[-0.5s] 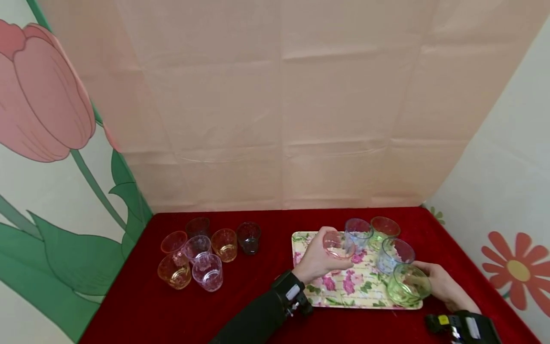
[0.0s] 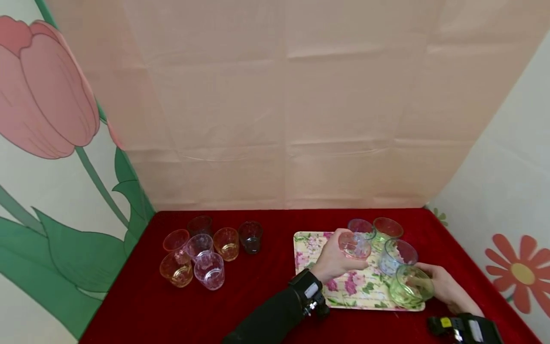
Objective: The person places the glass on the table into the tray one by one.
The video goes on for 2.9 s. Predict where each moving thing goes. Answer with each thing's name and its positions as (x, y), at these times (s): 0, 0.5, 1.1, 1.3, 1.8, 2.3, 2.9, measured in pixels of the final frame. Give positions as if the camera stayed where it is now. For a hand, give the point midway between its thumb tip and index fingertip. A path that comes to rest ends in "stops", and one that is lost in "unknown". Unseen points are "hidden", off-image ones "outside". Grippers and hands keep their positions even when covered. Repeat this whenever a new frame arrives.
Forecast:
pink glass: (354, 247) (365, 254) (368, 256) stops
left hand: (376, 250) (386, 255) (389, 260) (386, 259) (382, 262) (383, 264) (371, 259)

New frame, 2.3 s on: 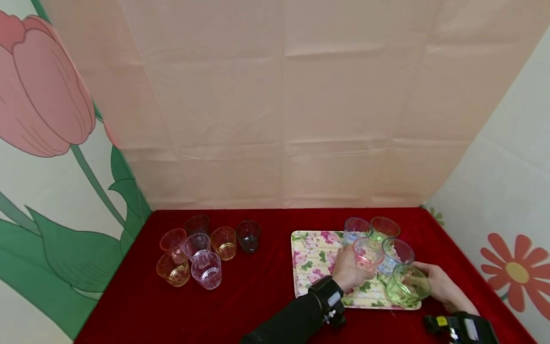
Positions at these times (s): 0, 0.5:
left hand: (380, 263) (368, 258)

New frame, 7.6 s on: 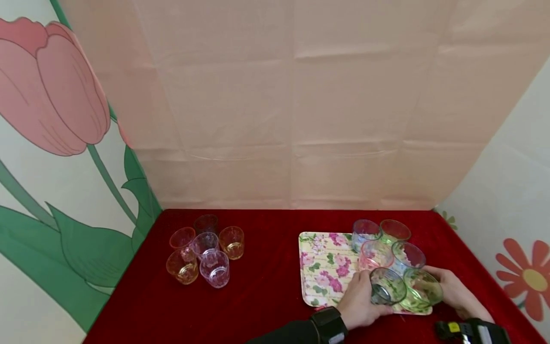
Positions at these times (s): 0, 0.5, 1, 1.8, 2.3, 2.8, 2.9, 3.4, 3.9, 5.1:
amber glass: (232, 243) (232, 243) (232, 243) (232, 243) (232, 243) (232, 243) (232, 243) (232, 243) hidden (246, 239)
left hand: (397, 291) (394, 289) (392, 295) (395, 292) (376, 280) (347, 269) (333, 259) (292, 240) (265, 237) (265, 236)

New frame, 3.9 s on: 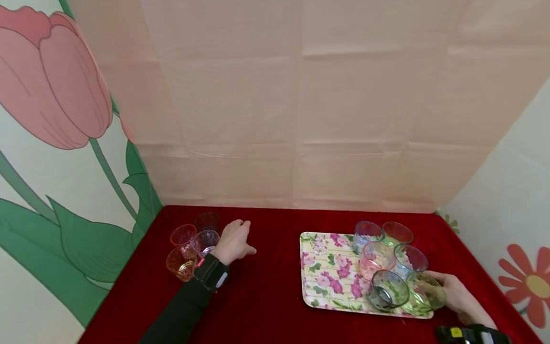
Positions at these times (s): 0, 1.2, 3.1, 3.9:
amber glass: hidden (247, 238) (316, 232) (332, 230)
left hand: (266, 236) (265, 236) (336, 233) (351, 229)

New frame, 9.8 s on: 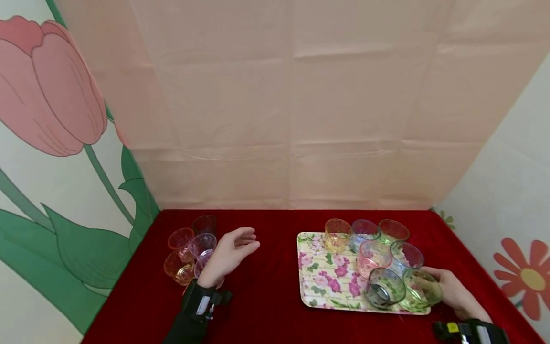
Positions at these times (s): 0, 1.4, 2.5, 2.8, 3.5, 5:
clear lilac glass: (206, 267) (213, 272) (248, 239) (261, 234) (283, 237) (336, 254)

